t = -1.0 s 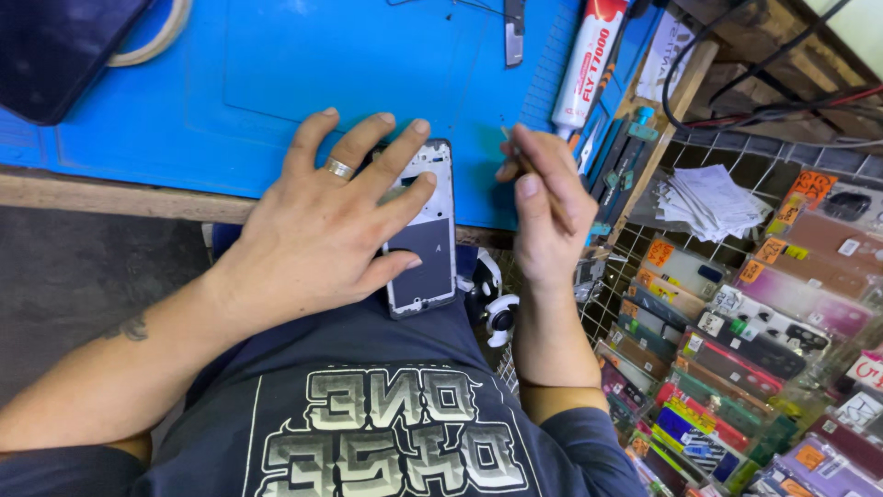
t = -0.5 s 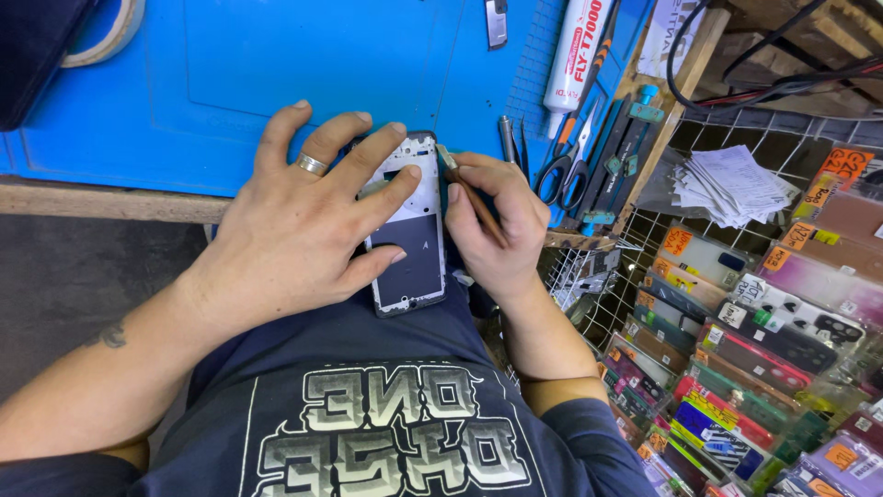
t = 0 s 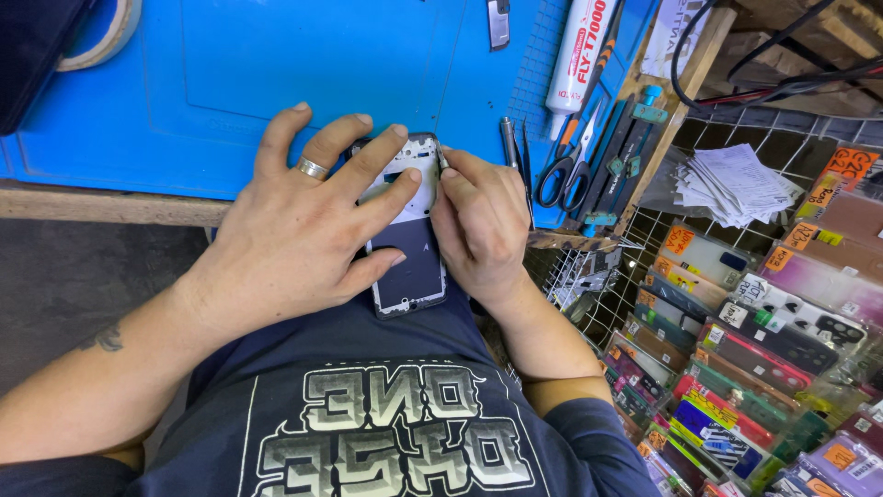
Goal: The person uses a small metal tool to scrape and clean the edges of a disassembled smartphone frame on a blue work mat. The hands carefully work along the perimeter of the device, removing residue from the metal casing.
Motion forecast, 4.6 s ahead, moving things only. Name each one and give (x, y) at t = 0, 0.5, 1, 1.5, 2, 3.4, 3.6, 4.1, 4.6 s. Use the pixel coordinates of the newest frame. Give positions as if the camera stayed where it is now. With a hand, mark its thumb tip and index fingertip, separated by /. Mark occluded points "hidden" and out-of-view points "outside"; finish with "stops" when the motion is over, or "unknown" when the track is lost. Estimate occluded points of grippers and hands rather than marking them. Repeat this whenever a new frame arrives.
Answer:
small metal scraper knife: (446, 171) (444, 169) (435, 162) (447, 179) (451, 192) (451, 194) (451, 193) (448, 177) (459, 193)
right hand: (437, 184)/(445, 170) (438, 190)/(448, 178) (437, 196)/(436, 173) (440, 195)/(450, 184) (442, 204)/(456, 194) (444, 207)/(453, 194) (443, 208)/(453, 195) (444, 199)/(449, 181) (451, 195)/(456, 179)

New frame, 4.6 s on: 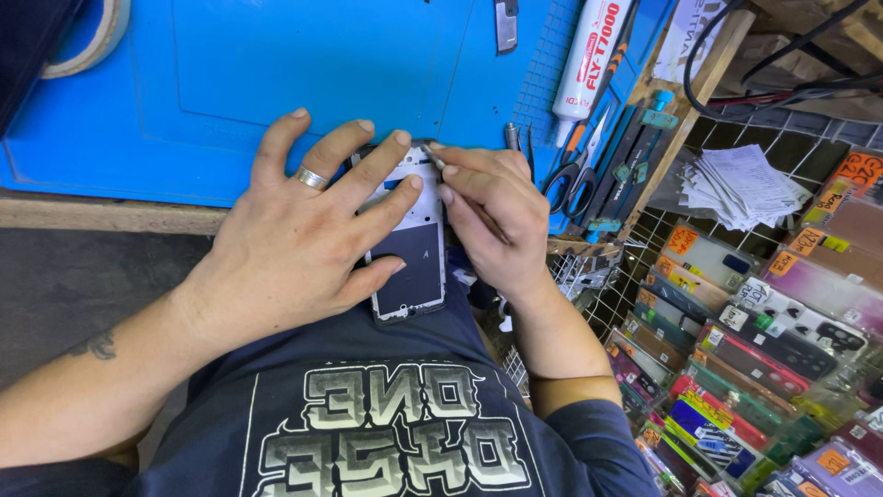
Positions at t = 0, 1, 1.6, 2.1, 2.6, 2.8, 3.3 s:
smartphone frame: (406, 231) (374, 235) (371, 233) (370, 225) (374, 225) (338, 234) (353, 195)
small metal scraper knife: (458, 189) (443, 211) (440, 214) (442, 215) (448, 212) (433, 237) (443, 233)
left hand: (398, 268)/(411, 184) (398, 150)/(382, 138) (388, 140)/(370, 132) (327, 90)/(310, 97) (279, 195)/(269, 176) (331, 195)/(306, 143) (372, 232)/(322, 123)
right hand: (450, 191)/(456, 175) (417, 187)/(428, 173) (413, 189)/(422, 176) (416, 191)/(424, 180) (429, 194)/(429, 179) (417, 219)/(415, 202) (426, 228)/(435, 209)

